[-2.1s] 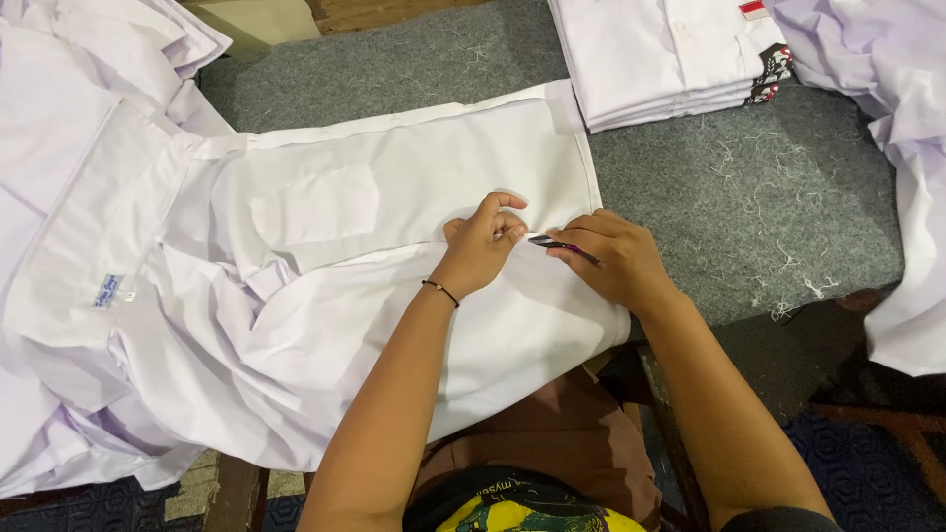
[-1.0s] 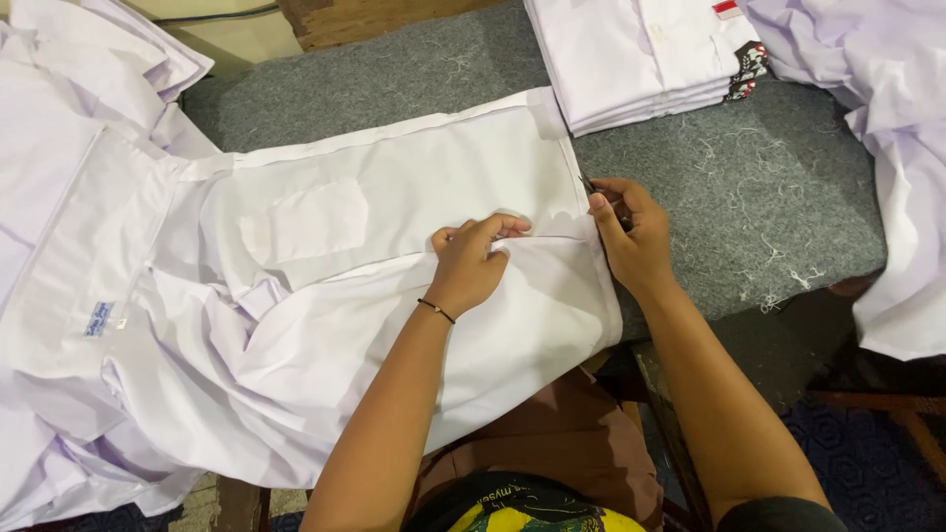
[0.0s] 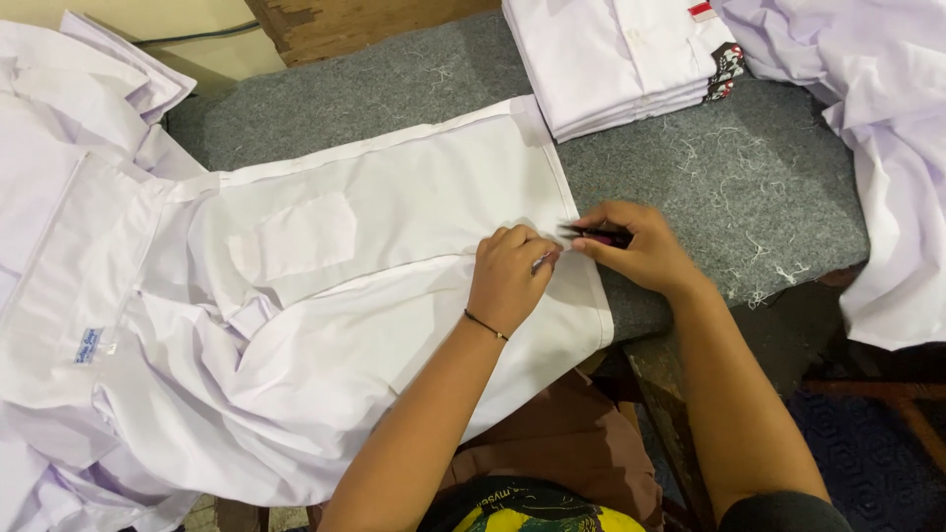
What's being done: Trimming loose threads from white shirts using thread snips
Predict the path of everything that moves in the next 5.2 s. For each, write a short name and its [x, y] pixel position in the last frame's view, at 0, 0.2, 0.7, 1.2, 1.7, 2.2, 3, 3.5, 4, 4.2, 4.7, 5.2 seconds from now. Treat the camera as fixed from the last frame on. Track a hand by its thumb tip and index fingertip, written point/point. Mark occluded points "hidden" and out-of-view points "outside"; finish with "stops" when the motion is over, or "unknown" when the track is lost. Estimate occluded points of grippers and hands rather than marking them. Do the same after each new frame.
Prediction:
black and pink thread snips: [596, 233] [595, 246] [588, 247] [588, 247] [578, 245] [568, 246] [567, 244] [528, 246] [517, 259] [516, 260] [514, 260] [491, 258]
white shirt with blue neck label: [325, 303] [325, 303] [324, 304] [322, 307] [316, 308] [311, 310] stops
left hand: [551, 258]/[552, 254] [546, 254]/[547, 250] [543, 251]/[541, 249] [514, 264]/[513, 248] [420, 269]/[421, 263] [411, 272]/[412, 270] [408, 273]/[411, 270] [402, 276]/[403, 273] [390, 278]/[396, 277] stops
right hand: [574, 241]/[574, 220] [576, 256]/[575, 235] [572, 260]/[573, 239] [568, 260]/[569, 237] [559, 255]/[559, 239] [550, 253]/[550, 240] [547, 257]/[546, 238] [516, 250]/[515, 238] [505, 269]/[508, 248] [504, 272]/[506, 250] [504, 269]/[510, 256] [481, 270]/[484, 250]

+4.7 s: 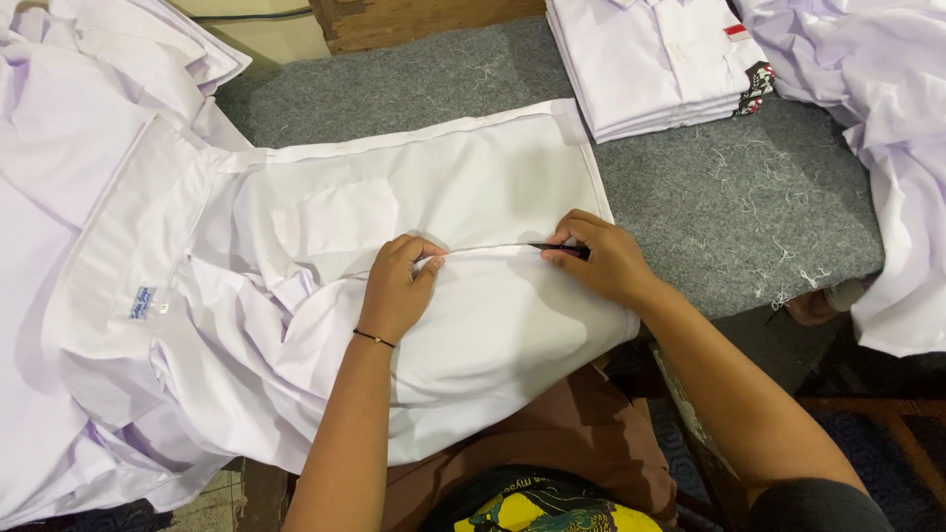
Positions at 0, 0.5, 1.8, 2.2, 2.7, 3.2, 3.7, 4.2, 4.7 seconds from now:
black and pink thread snips: [560, 248] [539, 244] [518, 248] [491, 249] [575, 225] [649, 250] [608, 289] [599, 275] [616, 271]
left hand: [440, 258]/[443, 258] [439, 257]/[442, 257] [436, 257]/[438, 259] [437, 257]/[437, 254] [433, 258]/[435, 256] [444, 260]/[450, 241] [563, 277]/[553, 251] [552, 279]/[554, 256] [566, 286]/[556, 256]
right hand: [550, 256]/[556, 245] [529, 255]/[533, 237] [508, 253]/[511, 242] [481, 258]/[486, 241] [557, 215]/[554, 206] [613, 267]/[643, 256] [581, 289]/[593, 287] [573, 280]/[577, 263] [583, 264]/[609, 274]

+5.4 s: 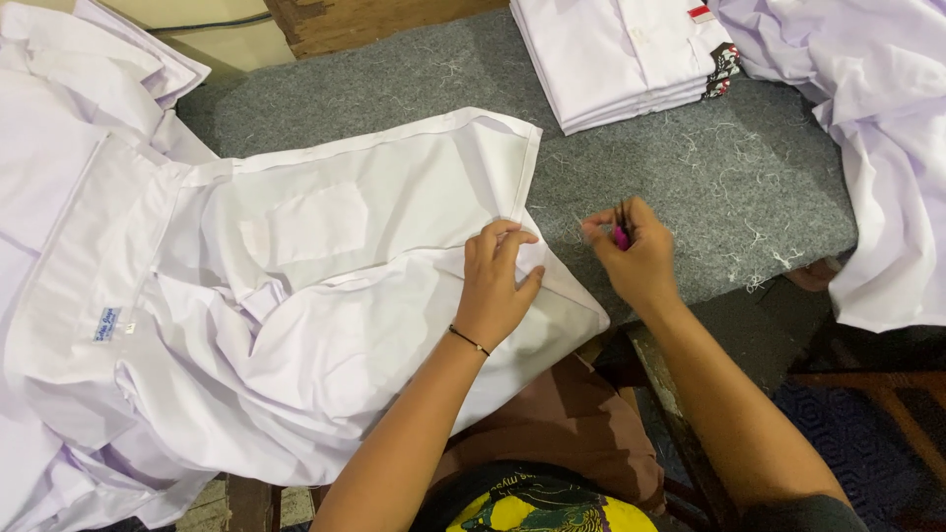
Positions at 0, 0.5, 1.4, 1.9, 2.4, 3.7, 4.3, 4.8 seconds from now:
black and pink thread snips: [621, 232] [571, 260] [679, 167] [643, 180] [510, 222] stops
white shirt with blue neck label: [331, 293] [330, 292] [403, 284] [398, 284] [407, 279] [411, 273] [407, 274] [412, 267]
left hand: [539, 268]/[534, 243] [522, 258]/[532, 229] [320, 333]/[325, 309] [188, 337]/[182, 309] [221, 308]/[218, 303] [330, 322]/[328, 320] [206, 199]/[198, 174] [251, 230]/[219, 183]
right hand: [590, 228]/[615, 236] [540, 274]/[559, 245] [665, 163]/[676, 169] [620, 182]/[624, 170] [492, 227]/[499, 222] stops

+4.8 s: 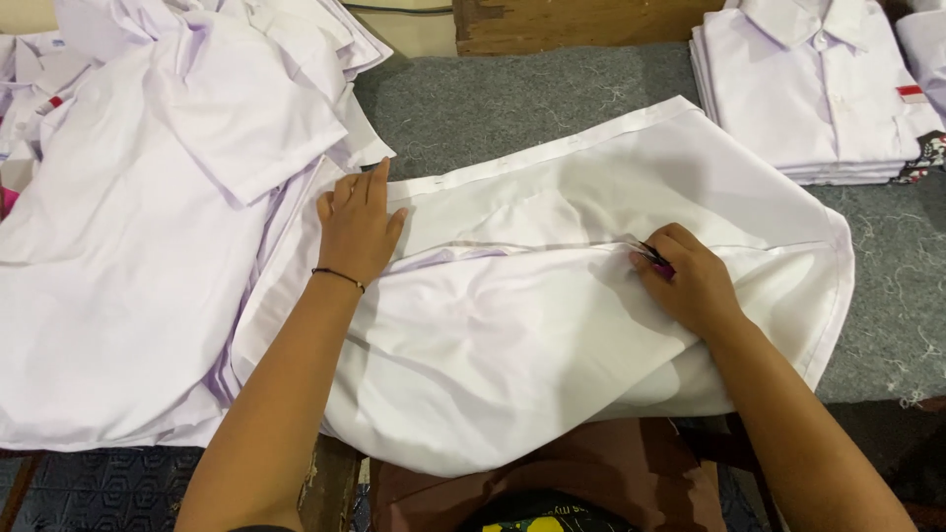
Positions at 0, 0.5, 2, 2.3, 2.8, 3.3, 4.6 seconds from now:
black and pink thread snips: [656, 260] [657, 259] [708, 275] [710, 292] [672, 273] [578, 279] [612, 264]
white shirt with blue neck label: [544, 284] [538, 280] [536, 295] [534, 303] [526, 306] [526, 301] [544, 295]
left hand: [400, 211]/[386, 161] [415, 175]/[413, 173] [382, 330]/[405, 334] [384, 366]/[419, 368] [402, 321]/[427, 307] [400, 273]/[401, 270] [560, 309]/[558, 305]
right hand: [641, 260]/[647, 258] [639, 259]/[647, 257] [677, 269]/[668, 266] [677, 290]/[667, 295] [646, 283]/[643, 284] [560, 286]/[561, 277] [582, 281]/[579, 272]

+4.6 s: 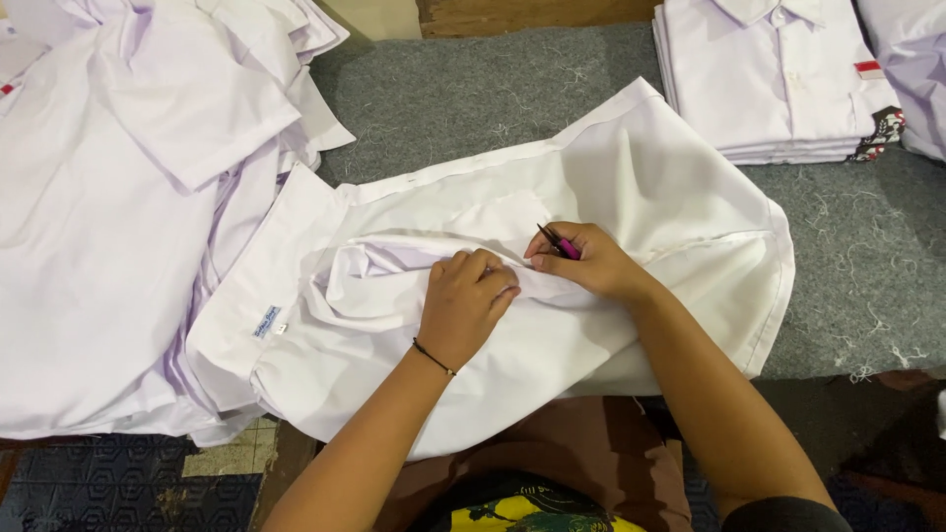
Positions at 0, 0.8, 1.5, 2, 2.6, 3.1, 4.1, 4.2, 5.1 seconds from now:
left hand: [512, 291]/[510, 286] [523, 294]/[519, 288] [481, 265]/[479, 273] [469, 269]/[469, 270] [510, 273]/[515, 259] [511, 269]/[516, 265] [476, 239]/[487, 253] [467, 232]/[478, 248] [520, 269]/[523, 274]
right hand: [530, 262]/[528, 253] [533, 272]/[529, 259] [532, 270]/[530, 259] [533, 265]/[529, 257] [531, 270]/[526, 260] [534, 267]/[529, 265] [533, 262]/[530, 262] [532, 263]/[529, 263] [534, 268]/[534, 274]

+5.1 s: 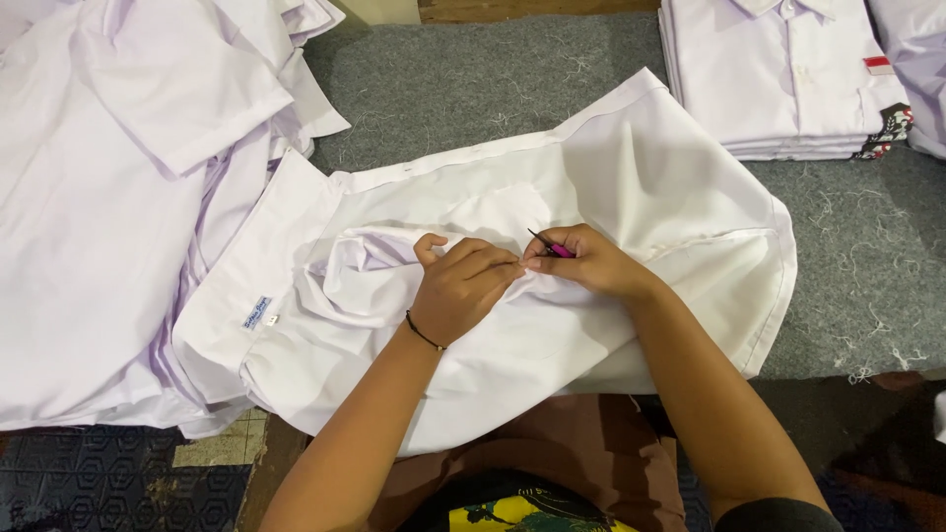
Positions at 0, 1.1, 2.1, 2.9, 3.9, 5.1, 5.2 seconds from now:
black and pink thread snips: [553, 247] [553, 249] [555, 288] [540, 279] [556, 261] [543, 187] [541, 190]
left hand: [518, 265]/[521, 270] [510, 254]/[509, 257] [503, 256]/[503, 262] [507, 257]/[501, 265] [450, 234]/[461, 244] [438, 212]/[446, 186] [451, 240]/[459, 225]
right hand: [533, 264]/[532, 269] [530, 264]/[527, 266] [551, 302]/[546, 269] [540, 288]/[538, 264] [548, 271]/[548, 239] [548, 173]/[523, 179] [543, 174]/[520, 181]

